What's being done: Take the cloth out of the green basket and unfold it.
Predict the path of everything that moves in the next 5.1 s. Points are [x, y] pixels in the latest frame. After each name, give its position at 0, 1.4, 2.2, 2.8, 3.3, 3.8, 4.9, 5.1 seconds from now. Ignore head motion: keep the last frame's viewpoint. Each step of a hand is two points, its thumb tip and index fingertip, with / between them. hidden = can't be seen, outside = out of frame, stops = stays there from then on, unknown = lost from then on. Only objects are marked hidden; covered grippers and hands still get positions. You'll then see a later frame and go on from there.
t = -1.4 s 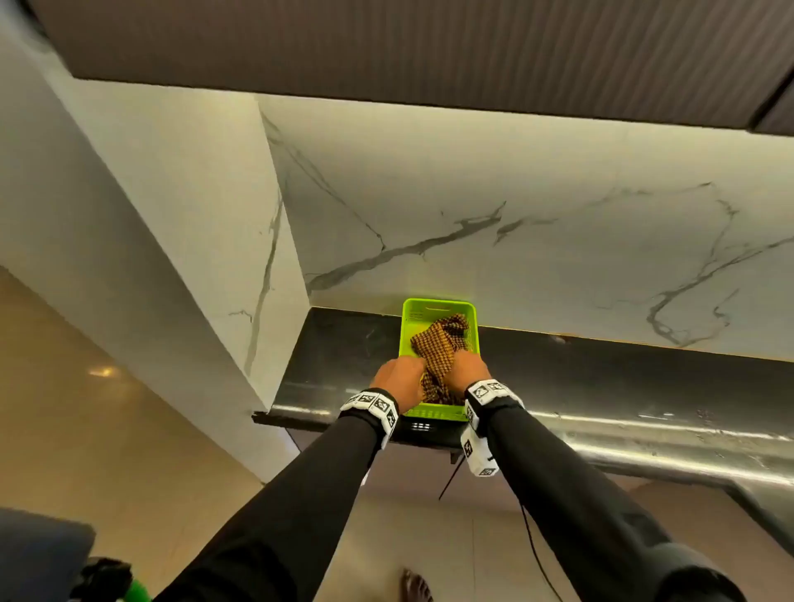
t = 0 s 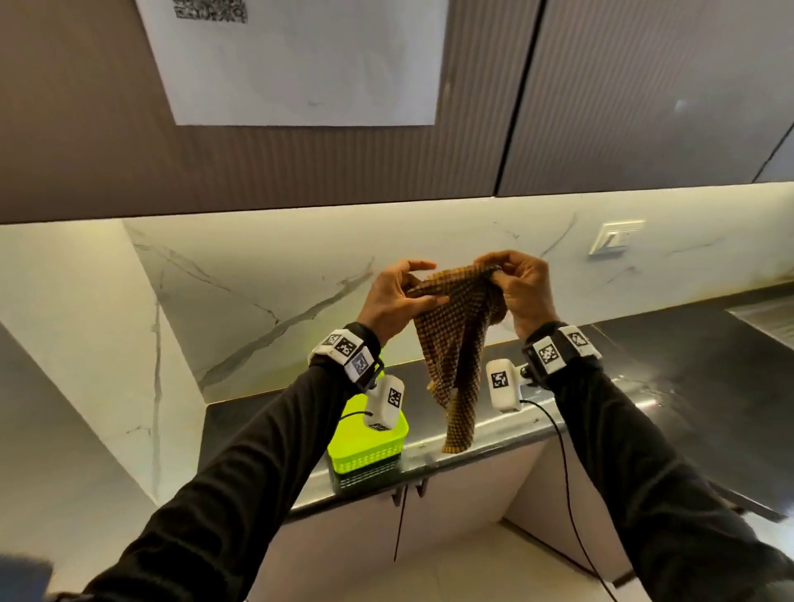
brown checkered cloth: [457, 333] [522, 334] [538, 358] [530, 375] [510, 362] [480, 344] [518, 391] [520, 389]
left hand: [443, 302]/[435, 276] [452, 276]/[442, 262] [478, 309]/[473, 311] [512, 324]/[513, 321] [501, 304]/[503, 306] [455, 296]/[449, 301] [492, 383]/[481, 390] [495, 389]/[475, 380]
right hand: [492, 277]/[478, 264] [585, 318]/[585, 319] [576, 307]/[585, 303] [520, 323]/[519, 317] [517, 344]/[512, 339] [528, 342]/[529, 338] [539, 358]/[533, 362] [547, 353]/[538, 356]

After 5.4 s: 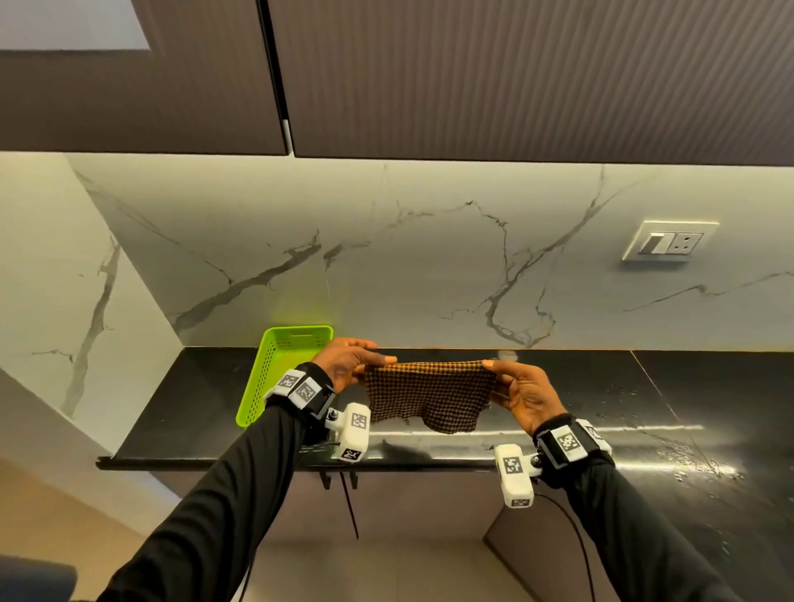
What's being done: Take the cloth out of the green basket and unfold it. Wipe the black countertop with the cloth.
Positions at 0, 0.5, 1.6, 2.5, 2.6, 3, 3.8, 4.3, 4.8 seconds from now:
brown checkered cloth: [429, 392] [423, 386] [440, 383] [426, 350] [419, 357] [425, 348] [437, 340] [425, 383] [437, 408]
left hand: [390, 367]/[381, 352] [379, 377]/[384, 345] [399, 371]/[398, 377] [407, 334]/[415, 327] [403, 342]/[411, 336] [393, 334]/[405, 324] [400, 317]/[412, 311] [406, 346]/[407, 357] [396, 404]/[399, 389]
right hand: [488, 367]/[485, 367] [472, 382]/[470, 354] [476, 366]/[468, 345] [473, 343]/[456, 333] [447, 357]/[434, 349] [444, 335]/[442, 321] [462, 320]/[452, 312] [456, 382]/[438, 365] [450, 431]/[447, 409]

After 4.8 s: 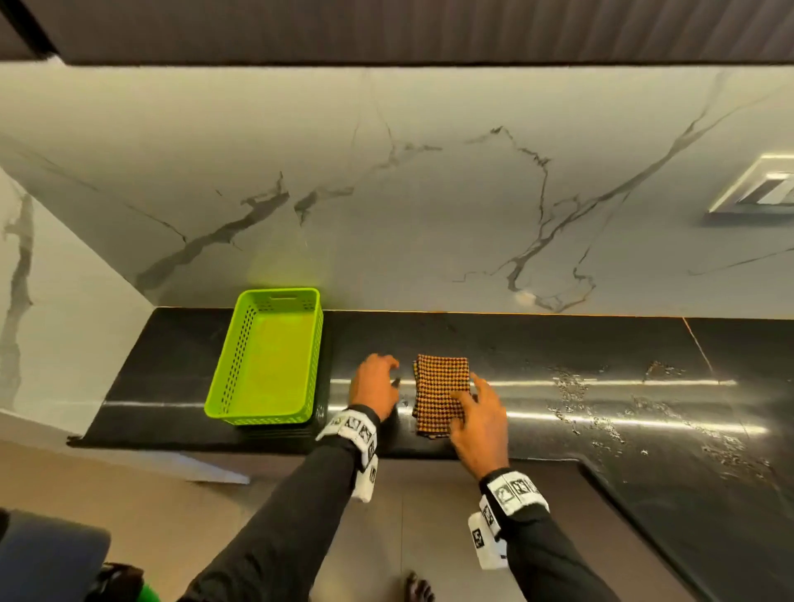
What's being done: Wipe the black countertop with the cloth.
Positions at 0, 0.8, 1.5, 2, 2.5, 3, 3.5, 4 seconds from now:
brown checkered cloth: [440, 393] [344, 409] [414, 406] [353, 333] [350, 329] [456, 331] [359, 351] [440, 351]
left hand: [393, 387]/[397, 368] [314, 482]/[319, 434] [370, 412]/[362, 380] [357, 405]/[339, 369] [358, 400]/[332, 369] [359, 401]/[346, 370] [362, 404]/[334, 370] [381, 412]/[356, 370]
right hand: [455, 423]/[453, 395] [318, 437]/[331, 399] [394, 432]/[404, 393] [340, 353]/[344, 327] [331, 350]/[337, 322] [438, 341]/[451, 315] [343, 380]/[345, 348] [421, 367]/[427, 337]

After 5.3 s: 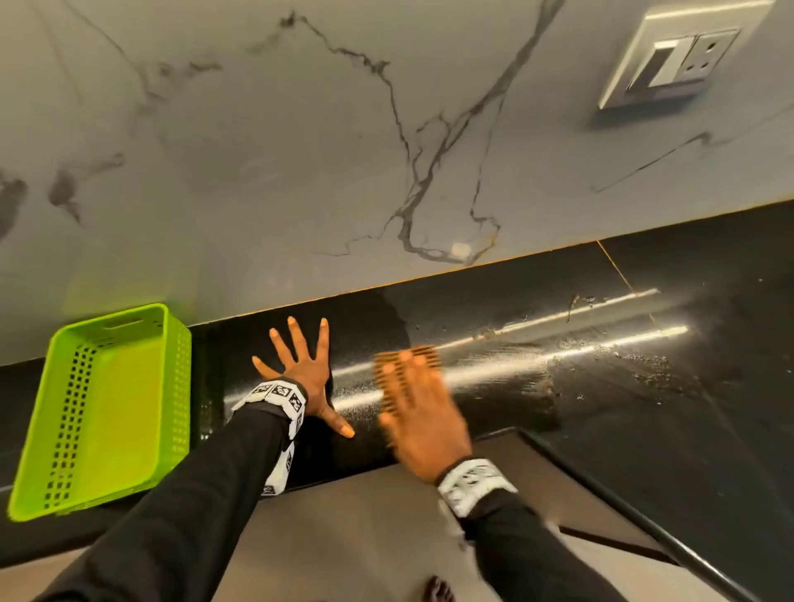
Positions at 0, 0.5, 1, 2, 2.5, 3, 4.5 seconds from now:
brown checkered cloth: [408, 377] [432, 350] [436, 314] [374, 325] [342, 319] [447, 320] [532, 319]
left hand: [356, 439]/[320, 322] [358, 436]/[316, 321] [356, 434]/[310, 320] [359, 428]/[300, 323] [360, 428]/[296, 323] [359, 430]/[301, 320] [513, 426]/[450, 331]
right hand: [383, 411]/[393, 365] [398, 376]/[421, 334] [398, 336]/[420, 298] [362, 354]/[365, 311] [318, 347]/[314, 311] [416, 340]/[436, 303] [510, 341]/[515, 302]

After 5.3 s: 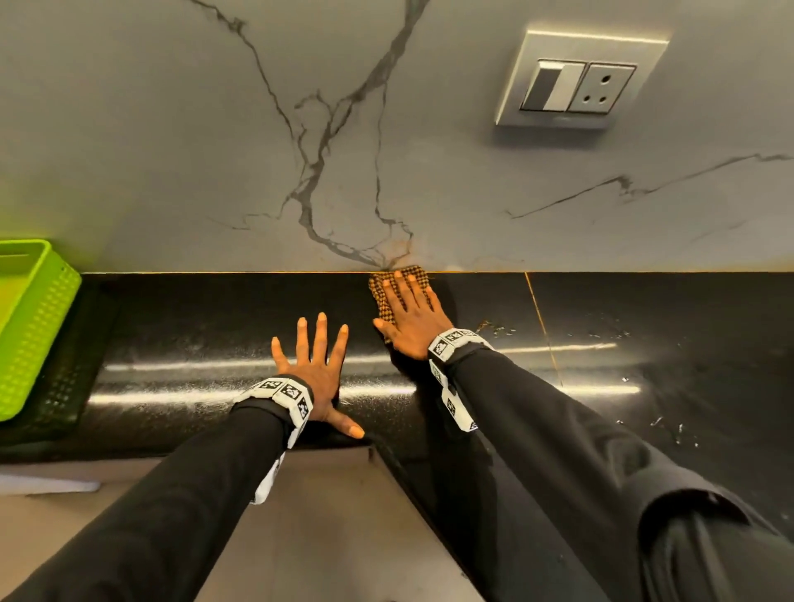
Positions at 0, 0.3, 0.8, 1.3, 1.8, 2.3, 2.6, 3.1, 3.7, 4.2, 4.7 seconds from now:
brown checkered cloth: [401, 293] [491, 292] [470, 289] [500, 289] [513, 287] [511, 299] [520, 296] [537, 332] [459, 399] [480, 440] [564, 461]
right hand: [377, 319]/[388, 282] [450, 298]/[484, 278] [448, 300]/[463, 273] [450, 290]/[495, 278] [475, 296]/[509, 277] [468, 306]/[506, 290] [483, 306]/[520, 285] [501, 341]/[537, 317] [431, 432]/[455, 386] [458, 468]/[483, 422] [529, 475]/[568, 442]

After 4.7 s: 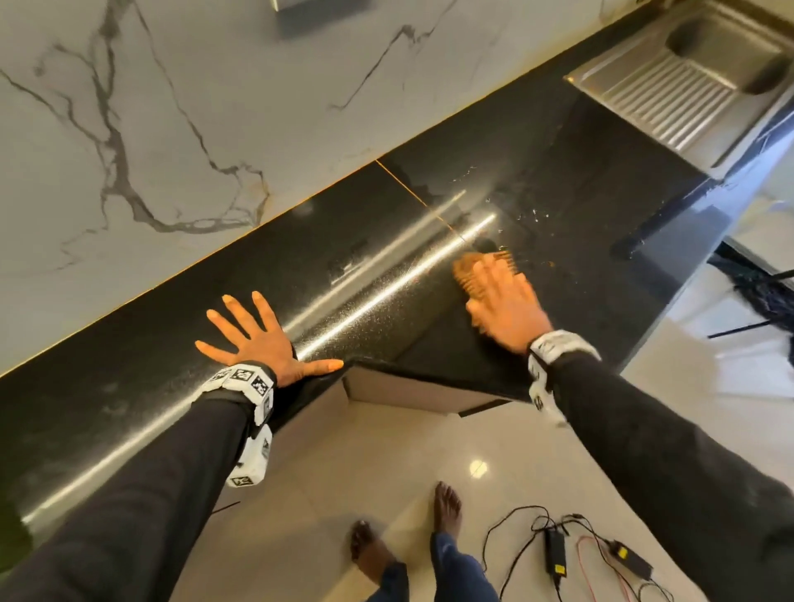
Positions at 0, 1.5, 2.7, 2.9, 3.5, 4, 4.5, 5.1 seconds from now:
brown checkered cloth: [485, 277] [585, 340] [551, 325] [570, 335] [604, 339] [601, 324] [592, 297] [548, 286]
left hand: [347, 359]/[254, 297] [439, 288]/[378, 282] [432, 290]/[381, 282] [487, 302]/[440, 293] [519, 310]/[475, 300] [522, 307]/[477, 297] [517, 309]/[478, 296] [513, 306]/[473, 292]
right hand: [470, 301]/[480, 264] [582, 375]/[576, 333] [555, 368]/[538, 323] [579, 374]/[558, 330] [618, 375]/[595, 333] [604, 363]/[583, 321] [590, 327]/[575, 288] [549, 321]/[531, 284]

